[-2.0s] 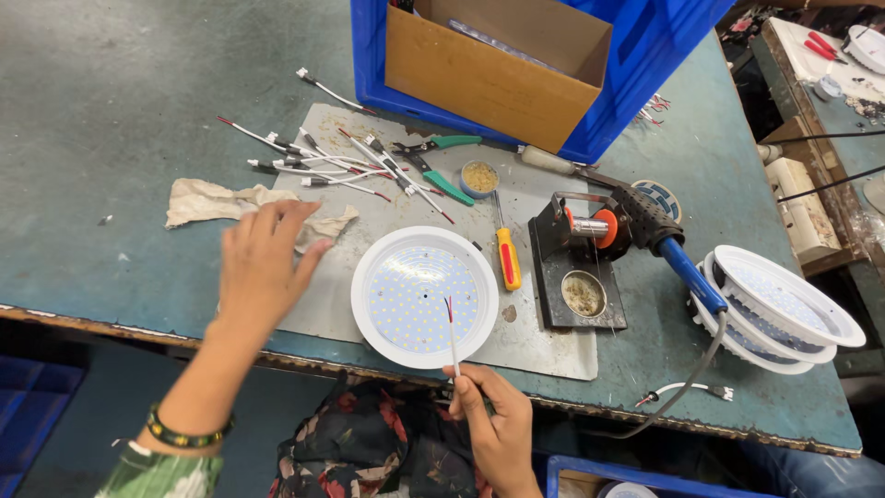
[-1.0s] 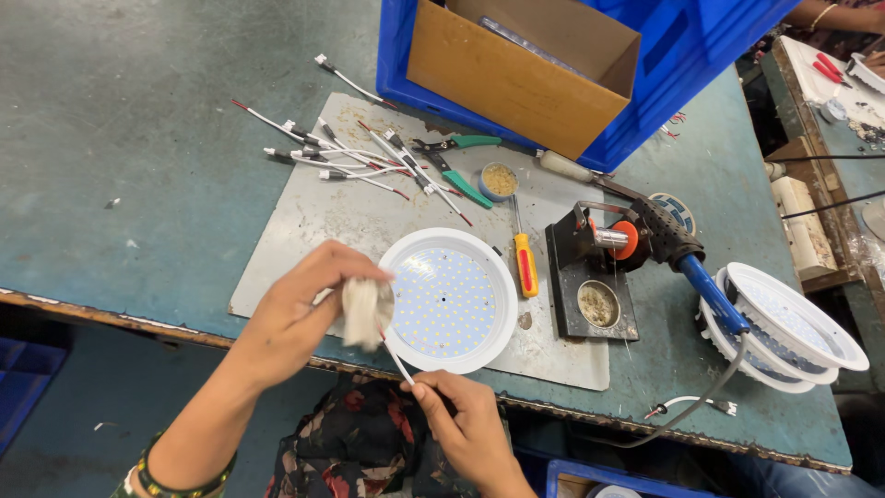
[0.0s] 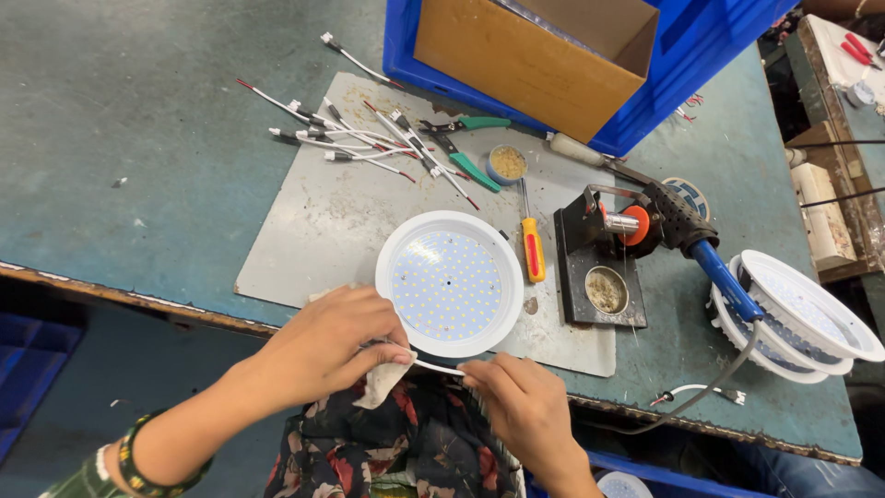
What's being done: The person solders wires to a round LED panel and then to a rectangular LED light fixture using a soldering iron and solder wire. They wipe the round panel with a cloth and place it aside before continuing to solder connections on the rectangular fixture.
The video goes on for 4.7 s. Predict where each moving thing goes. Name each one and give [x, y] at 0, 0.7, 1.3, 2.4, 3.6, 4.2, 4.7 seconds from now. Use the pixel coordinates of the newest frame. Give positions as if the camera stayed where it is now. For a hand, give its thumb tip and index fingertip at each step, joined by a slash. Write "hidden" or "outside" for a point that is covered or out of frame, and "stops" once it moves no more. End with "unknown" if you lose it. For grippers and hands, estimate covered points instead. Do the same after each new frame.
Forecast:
beige cloth rag: [383, 376] [307, 272] [291, 248] stops
white cable with connector: [440, 368] [484, 393] [481, 394] [484, 396] [465, 375] [629, 123] [570, 103]
left hand: [403, 363]/[389, 350] [315, 231]/[322, 189] [456, 369]/[458, 362] [479, 398]/[479, 384] [450, 368]/[443, 364] [366, 251]/[369, 236] [377, 260]/[376, 244]
right hand: [467, 383]/[469, 368] [505, 409]/[506, 399] [498, 410]/[486, 412] [484, 406]/[488, 398] [474, 386]/[477, 379] [524, 153]/[530, 152] [515, 148]/[513, 150]

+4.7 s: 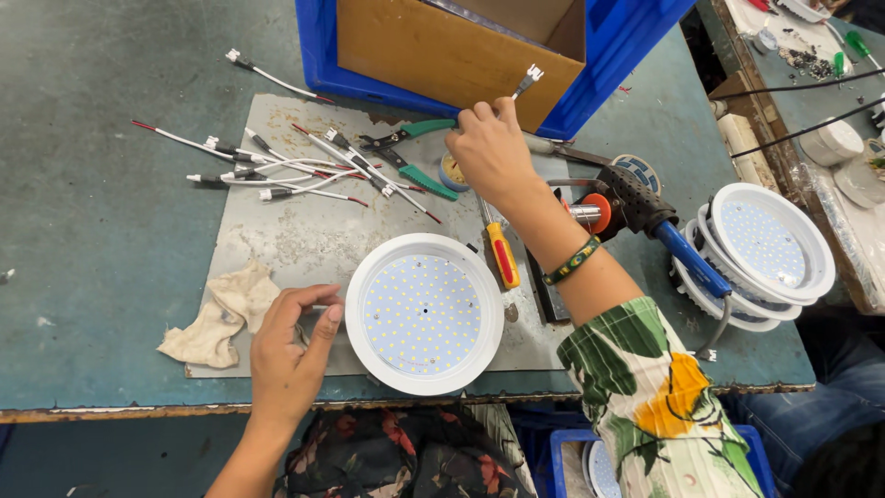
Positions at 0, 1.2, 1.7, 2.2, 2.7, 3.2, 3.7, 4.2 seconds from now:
white cable with connector: [516, 94] [522, 93] [563, 244] [602, 393] [576, 442] [543, 445] [501, 405] [490, 402]
round white LED panel: [423, 313] [423, 313] [423, 313] [423, 313] [417, 336] [400, 314] [440, 358] [457, 364]
left hand: [339, 310]/[333, 290] [343, 309]/[336, 294] [309, 314]/[308, 303] [464, 416]/[467, 371] [405, 421]/[414, 396] [395, 381]/[405, 329] [418, 377]/[408, 335] [444, 407]/[423, 363]
right hand: [464, 149]/[462, 150] [471, 147]/[467, 149] [564, 255]/[569, 238] [634, 370]/[633, 361] [590, 410]/[584, 402] [558, 410]/[552, 404] [505, 417]/[506, 413] [495, 409]/[497, 411]

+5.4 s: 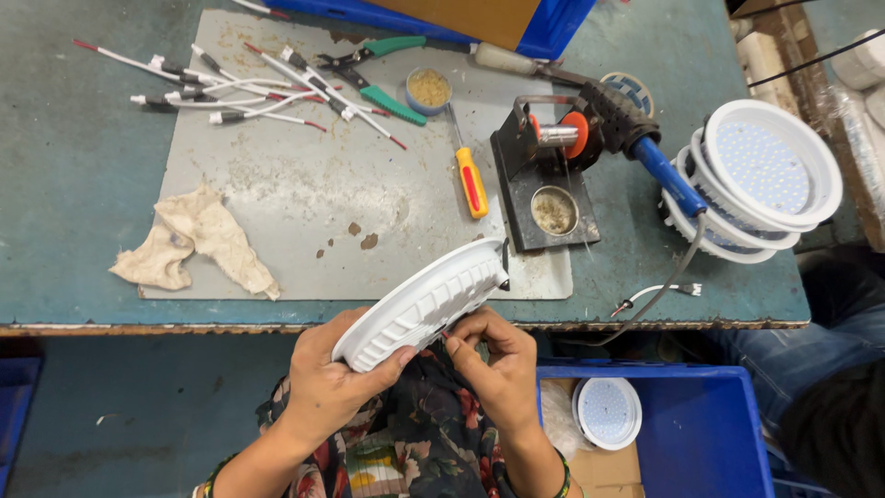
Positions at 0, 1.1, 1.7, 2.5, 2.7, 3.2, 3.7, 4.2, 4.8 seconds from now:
round white LED panel: [420, 303] [437, 323] [456, 360] [445, 350] [441, 347] [447, 364] [454, 365] [454, 365] [447, 359]
left hand: [406, 354]/[394, 316] [421, 381]/[415, 344] [431, 425]/[438, 410] [424, 414]/[432, 402] [419, 413]/[427, 400] [422, 427]/[430, 419] [426, 430]/[437, 421] [427, 425]/[435, 420] [424, 421]/[432, 413]
right hand: [452, 345]/[454, 345] [450, 344]/[470, 346] [459, 384]/[490, 336] [470, 365]/[481, 333] [455, 377]/[471, 341] [471, 383]/[480, 340] [481, 383]/[475, 343] [462, 397]/[468, 347] [491, 353]/[468, 330]

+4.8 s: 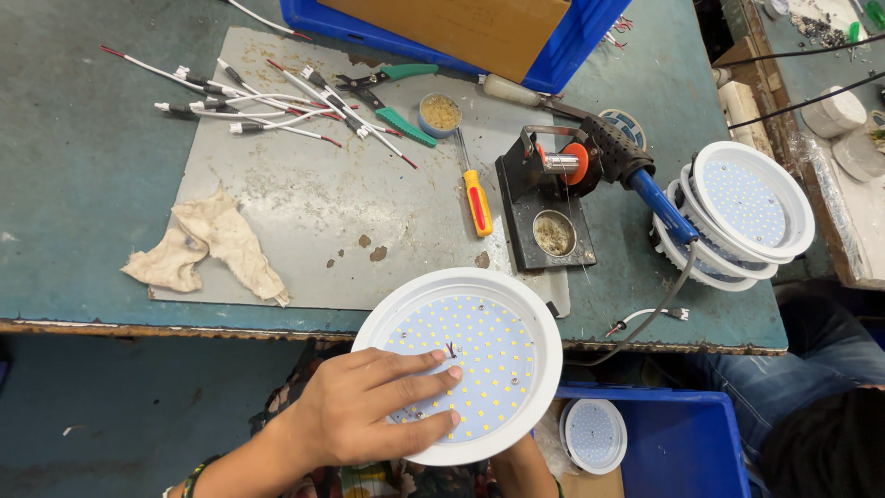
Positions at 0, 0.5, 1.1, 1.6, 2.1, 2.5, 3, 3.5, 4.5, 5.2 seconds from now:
white cable with connector: [452, 351] [450, 352] [452, 345] [438, 332] [420, 360] [403, 354] stops
round white LED panel: [456, 364] [454, 364] [458, 359] [443, 347] [401, 272] [409, 260] [401, 265] stops
left hand: [436, 422]/[446, 415] [435, 419]/[443, 413] [440, 417]/[452, 407] [424, 406]/[439, 396] [375, 319]/[396, 309] [376, 334]/[392, 268] [407, 288]/[406, 247] [402, 287]/[403, 248] [403, 273]/[416, 258] [411, 266]/[410, 253]
right hand: [488, 365]/[465, 342] [484, 369]/[464, 347] [455, 401]/[448, 353] [473, 359]/[458, 330] [430, 386]/[422, 348] [495, 323]/[492, 309] [435, 336]/[445, 303] [418, 347]/[429, 328] [413, 348]/[419, 336] [411, 346]/[418, 336]

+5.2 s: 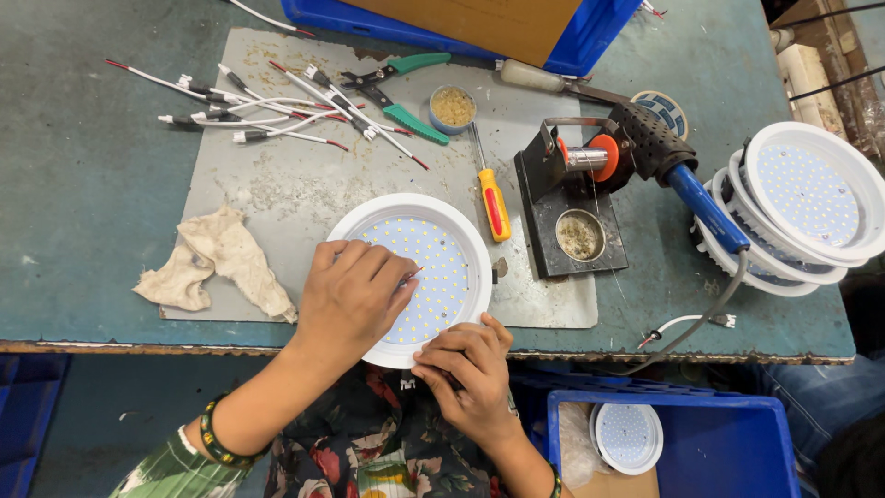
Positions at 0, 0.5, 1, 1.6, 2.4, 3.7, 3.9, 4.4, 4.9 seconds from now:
blue-handled soldering iron: [682, 178] [682, 178] [682, 178] [682, 178] [691, 189] [528, 308] [518, 310] [511, 309] [507, 308]
left hand: [412, 284]/[410, 271] [407, 283]/[406, 272] [401, 284]/[397, 277] [402, 291]/[400, 281] [400, 298]/[400, 287] [400, 293]/[400, 278] stops
right hand: [414, 367]/[420, 358] [412, 369]/[418, 360] [412, 369]/[418, 360] [439, 372]/[453, 358] [701, 199]/[717, 190] [559, 335]/[564, 307] [542, 340]/[550, 309] [535, 342]/[543, 311] [531, 341]/[540, 310]

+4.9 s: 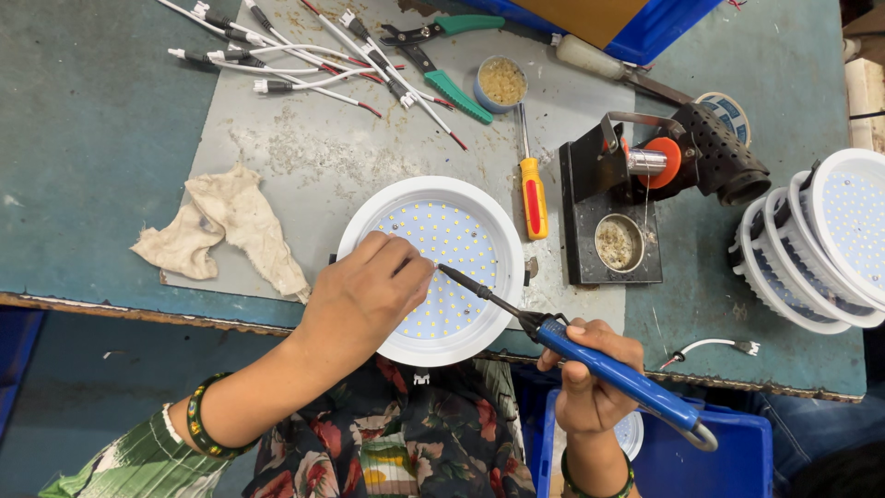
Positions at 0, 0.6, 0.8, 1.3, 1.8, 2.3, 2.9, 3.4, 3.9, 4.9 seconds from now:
blue-handled soldering iron: [552, 332] [550, 332] [549, 333] [549, 331] [555, 325] [550, 331] [548, 334] [546, 335] [548, 335] [653, 367]
right hand: [569, 368]/[580, 332] [569, 369]/[579, 333] [568, 369]/[578, 333] [568, 367]/[579, 332] [581, 357]/[586, 322] [571, 363]/[582, 327] [567, 365]/[579, 331] [566, 368]/[578, 332] [567, 366]/[578, 332] [689, 387]/[666, 352]

